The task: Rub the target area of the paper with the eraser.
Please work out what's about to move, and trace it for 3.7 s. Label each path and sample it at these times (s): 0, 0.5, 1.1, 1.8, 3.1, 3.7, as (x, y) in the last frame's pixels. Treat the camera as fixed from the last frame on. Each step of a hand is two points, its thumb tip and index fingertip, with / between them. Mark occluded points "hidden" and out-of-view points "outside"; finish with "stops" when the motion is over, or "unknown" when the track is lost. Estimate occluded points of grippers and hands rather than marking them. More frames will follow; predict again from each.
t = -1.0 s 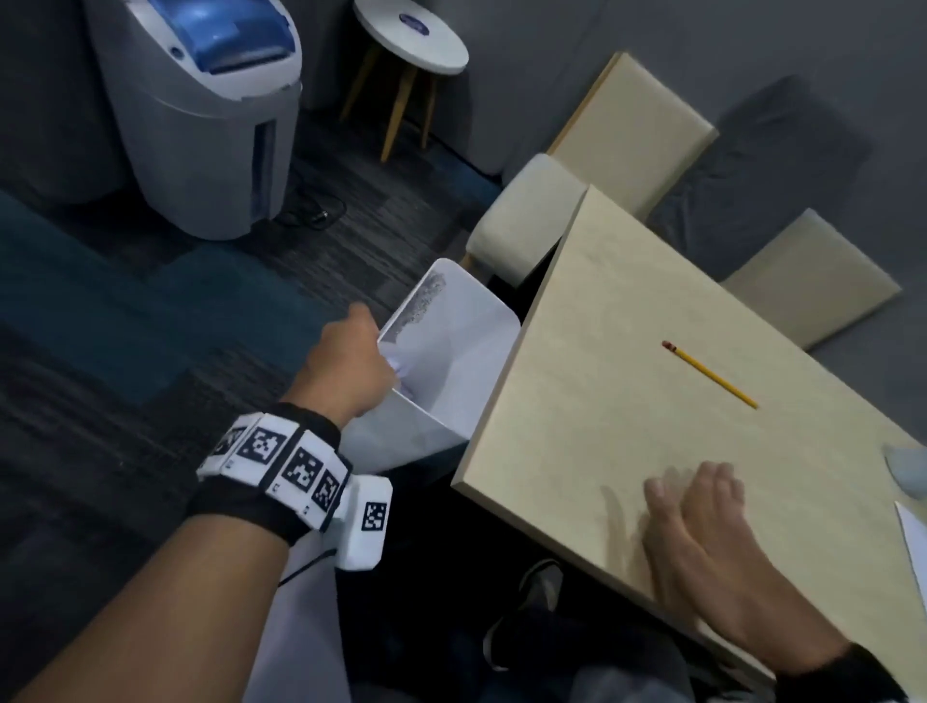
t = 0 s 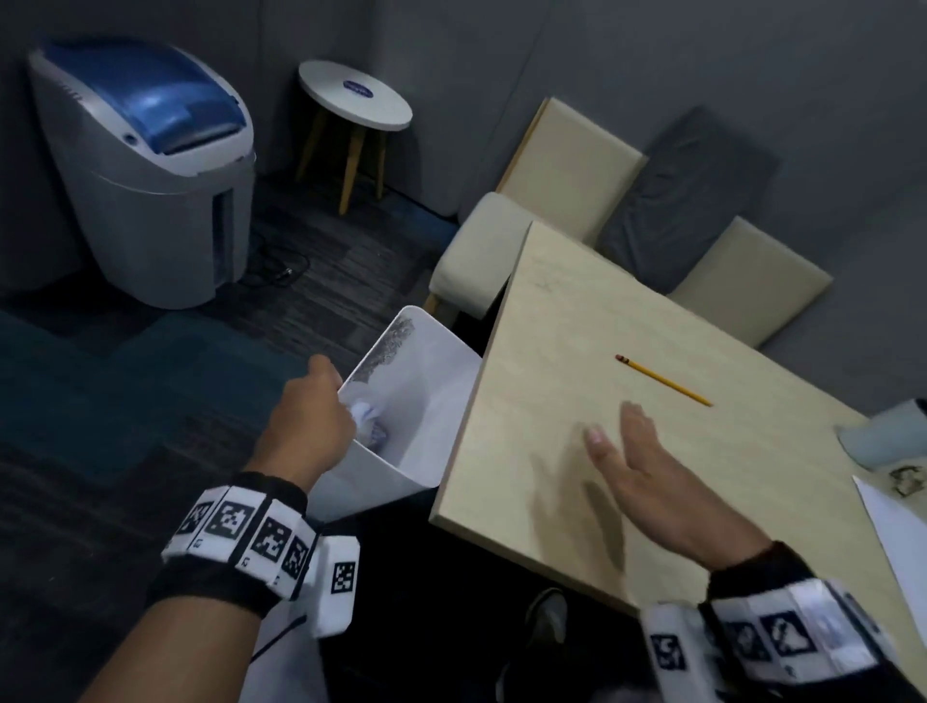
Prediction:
small white waste bin: (398, 413) (415, 381) (414, 372) (398, 373) (400, 407) (396, 419)
left hand: (345, 404)/(337, 391) (371, 383)/(363, 375) (364, 377)/(358, 370) (351, 380)/(343, 369) (332, 401)/(335, 384) (329, 418)/(330, 402)
right hand: (584, 431)/(618, 402) (442, 409)/(457, 348) (449, 368)/(465, 309) (455, 372)/(428, 341) (500, 445)/(558, 407) (441, 440)/(424, 472)

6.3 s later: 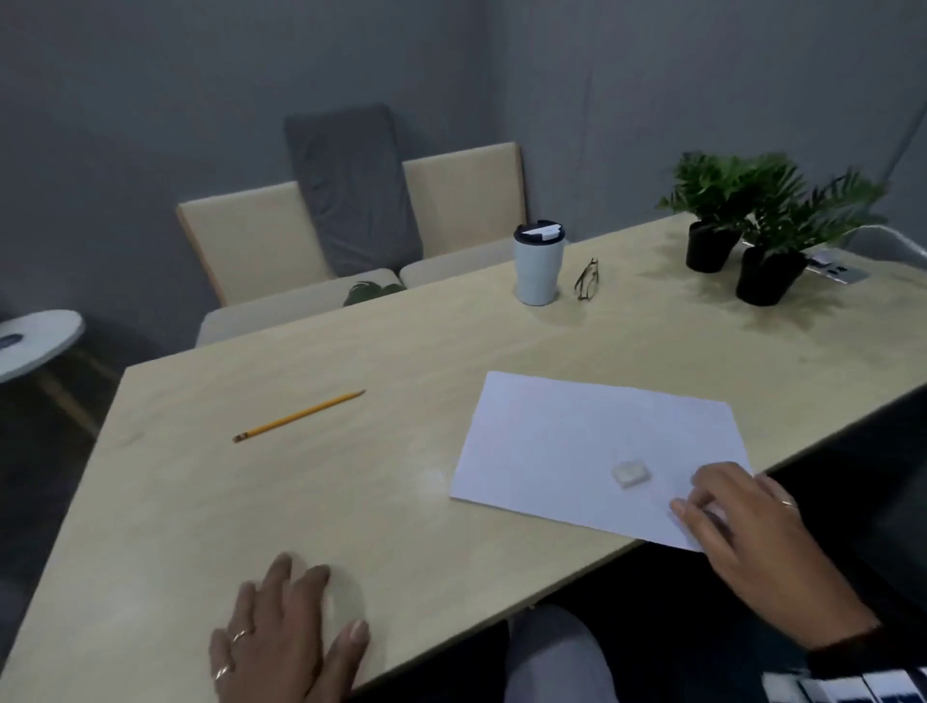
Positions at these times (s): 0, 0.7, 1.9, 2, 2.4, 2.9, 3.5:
white sheet of paper: (597, 454) (387, 515) (382, 508) (382, 508) (373, 511) (358, 526) (358, 526)
small white eraser: (630, 473) (630, 473) (392, 387) stops
left hand: (370, 639)/(342, 599) (297, 611)/(296, 568) (267, 610)/(269, 576) (266, 610)/(267, 575) (270, 610)/(267, 573) (9, 698)/outside (321, 629)/(293, 563)
right hand: (682, 498)/(695, 513) (486, 516)/(471, 496) (392, 385)/(416, 394) (385, 386)/(412, 393) (374, 488)/(396, 469) (456, 545)/(437, 491) (463, 529)/(475, 482)

